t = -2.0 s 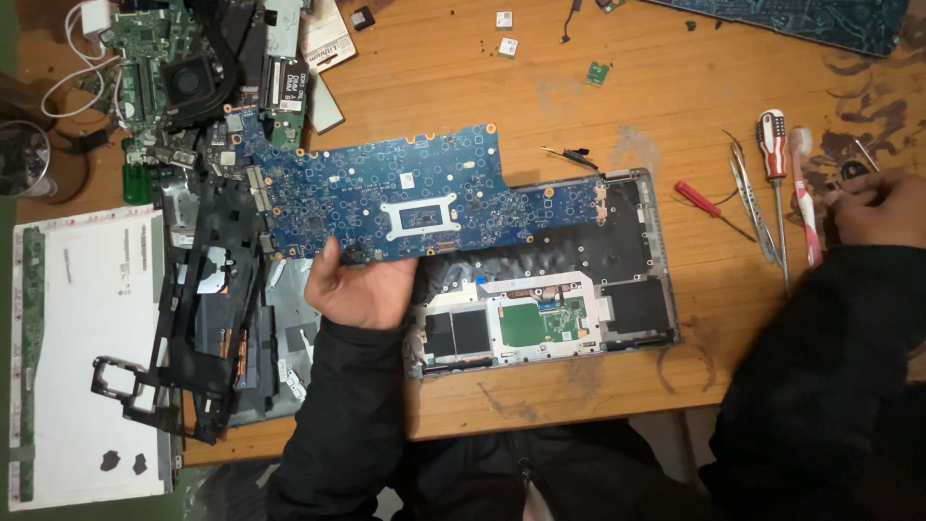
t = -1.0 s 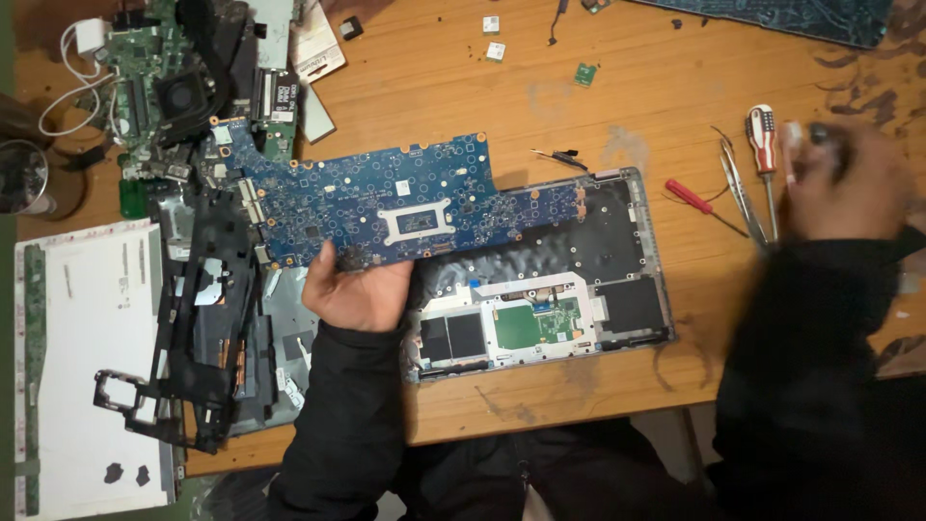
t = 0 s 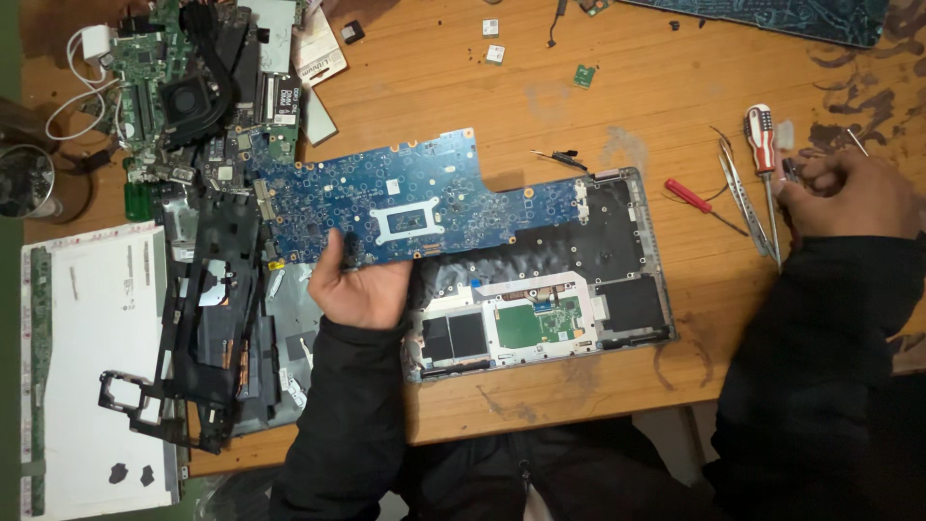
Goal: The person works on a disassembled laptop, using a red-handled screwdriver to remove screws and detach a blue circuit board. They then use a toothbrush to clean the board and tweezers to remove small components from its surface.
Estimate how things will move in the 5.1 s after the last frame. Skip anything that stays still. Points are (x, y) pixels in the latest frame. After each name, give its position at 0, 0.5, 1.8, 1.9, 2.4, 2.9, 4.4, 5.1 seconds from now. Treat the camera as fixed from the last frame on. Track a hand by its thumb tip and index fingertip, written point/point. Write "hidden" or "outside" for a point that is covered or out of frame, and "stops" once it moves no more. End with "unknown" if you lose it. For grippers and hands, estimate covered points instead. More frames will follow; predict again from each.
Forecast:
blue laptop motherboard: (394, 204) (395, 203) (393, 195) (395, 196) (395, 199) (419, 204) stops
pink and white toothbrush: (787, 174) (786, 185) (703, 172) (660, 189) (538, 219) (532, 223) (542, 223) (529, 246)
black pen-style precision screwdriver: (793, 177) (793, 179) (810, 212) stops
left hand: (332, 231)/(351, 187) (352, 232)/(368, 189) (358, 235)/(368, 188) (365, 236)/(374, 189) (343, 227)/(372, 184) (367, 232)/(394, 189) stops
right hand: (788, 196)/(815, 193) (788, 193)/(811, 195) (716, 166)/(721, 166) (675, 181)/(679, 179) (550, 224)/(559, 210) (544, 235)/(544, 230) (548, 231)/(549, 227) (533, 253)/(537, 245)

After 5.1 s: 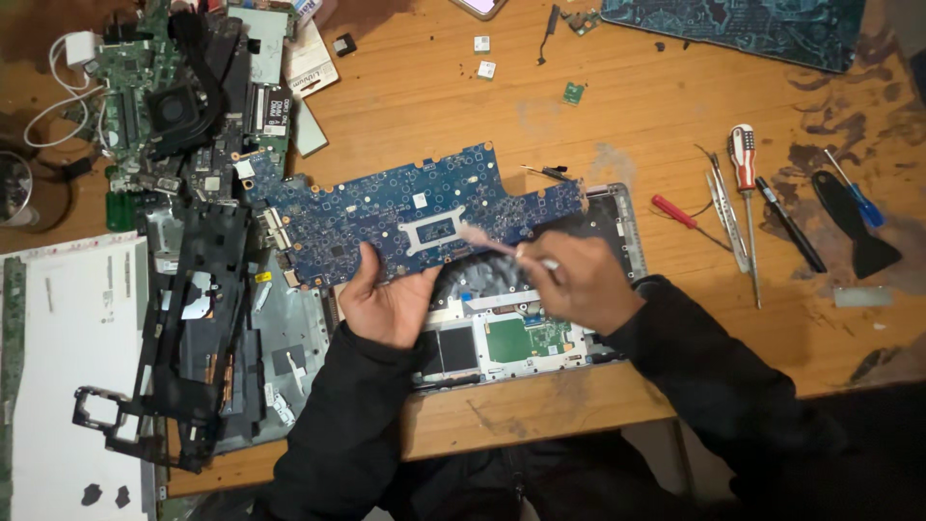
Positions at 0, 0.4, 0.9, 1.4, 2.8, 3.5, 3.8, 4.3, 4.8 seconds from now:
pink and white toothbrush: (522, 256) (541, 237) (541, 246) (545, 244) (681, 176) stops
right hand: (525, 263)/(529, 255) (541, 243)/(544, 246) (541, 248)/(542, 242) (546, 246)/(550, 246) (736, 191)/(743, 193) (776, 167)/(779, 171) (781, 156)/(782, 155) (753, 107)/(761, 94) (712, 74)/(733, 31)

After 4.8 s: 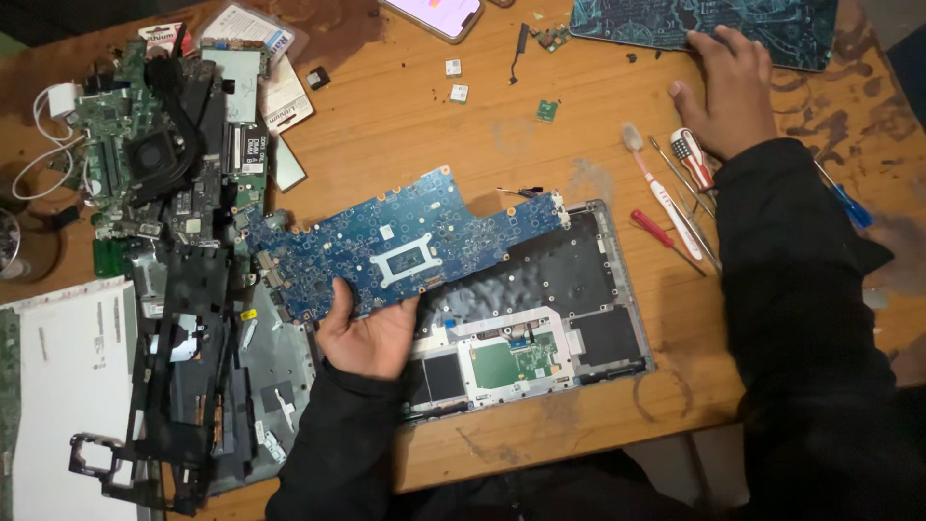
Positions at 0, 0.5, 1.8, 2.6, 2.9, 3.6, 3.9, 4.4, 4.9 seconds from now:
right hand: (680, 90)/(696, 49) (677, 89)/(696, 45) (682, 78)/(707, 33) (680, 81)/(710, 34) (684, 80)/(714, 30) (773, 50)/(821, 8) (765, 38)/outside (755, 41)/(809, 1) (752, 35)/outside

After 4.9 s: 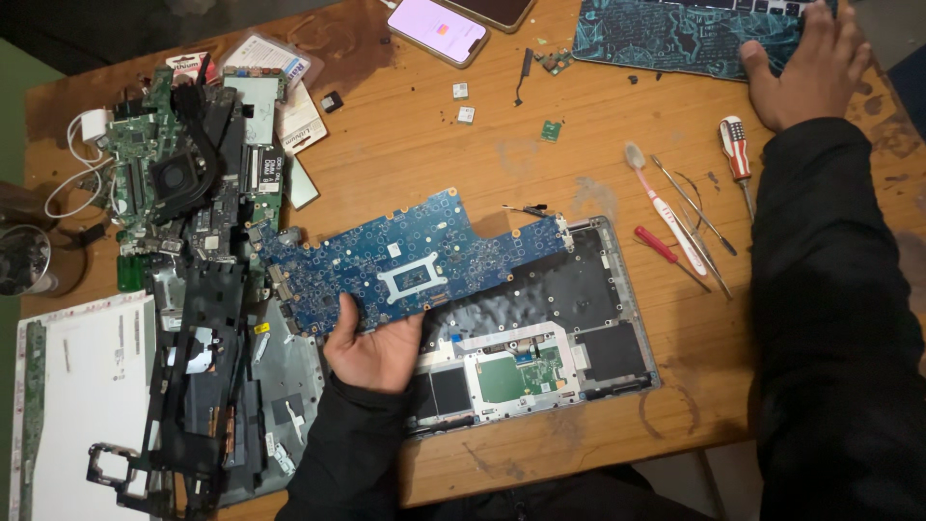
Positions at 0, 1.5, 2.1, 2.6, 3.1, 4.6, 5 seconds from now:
left hand: (340, 293)/(367, 254) (346, 296)/(376, 257) (347, 296)/(379, 256) (346, 295)/(381, 257) stops
right hand: (754, 50)/(815, 9) (748, 51)/(813, 16) (748, 48)/(799, 17) (736, 56)/(786, 16) stops

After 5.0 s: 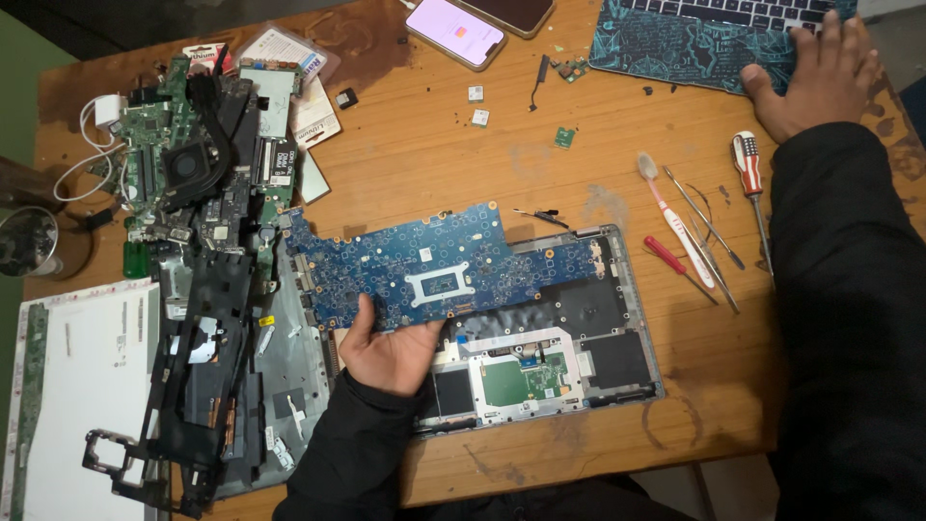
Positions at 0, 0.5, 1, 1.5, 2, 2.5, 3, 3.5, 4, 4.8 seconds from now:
right hand: (752, 71)/(804, 31) (751, 72)/(805, 29) (751, 73)/(811, 25) (752, 72)/(806, 27) (752, 73)/(810, 26) (749, 74)/(804, 29) (754, 75)/(806, 25) (709, 166)/(654, 139) (682, 203)/(691, 207) (729, 211)/(742, 213)

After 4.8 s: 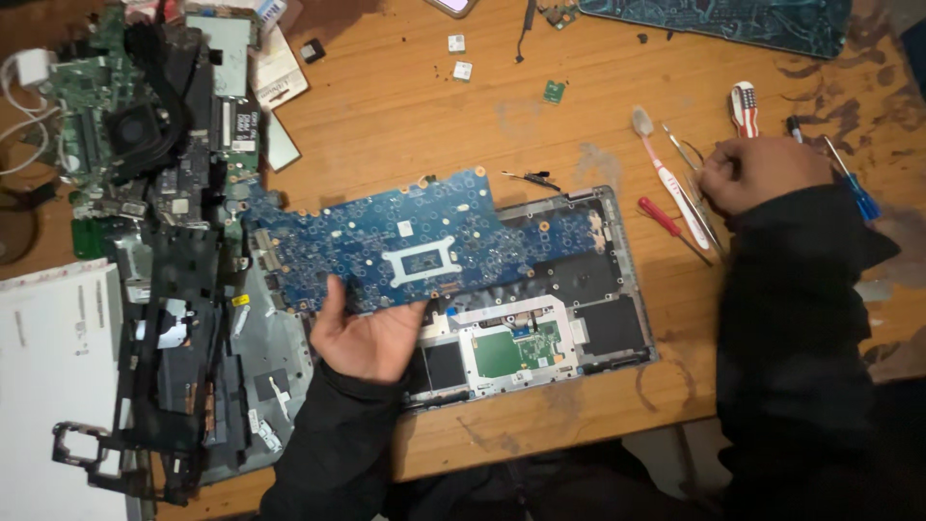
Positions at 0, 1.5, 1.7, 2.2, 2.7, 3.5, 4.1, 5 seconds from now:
blue laptop motherboard: (405, 246) (418, 246) (421, 244) stops
thin metal spudger: (700, 174) (664, 231) (603, 306) (556, 306) stops
left hand: (329, 275)/(368, 233) (360, 265)/(397, 229) (364, 265)/(400, 231) (364, 266)/(402, 232) (365, 264)/(407, 233) stops
right hand: (709, 166)/(722, 169) (613, 228)/(614, 222) (551, 277)/(549, 269) (525, 277)/(530, 278) (523, 275)/(528, 278) (526, 277)/(541, 283) (525, 278)/(542, 289) (521, 281)/(537, 290)

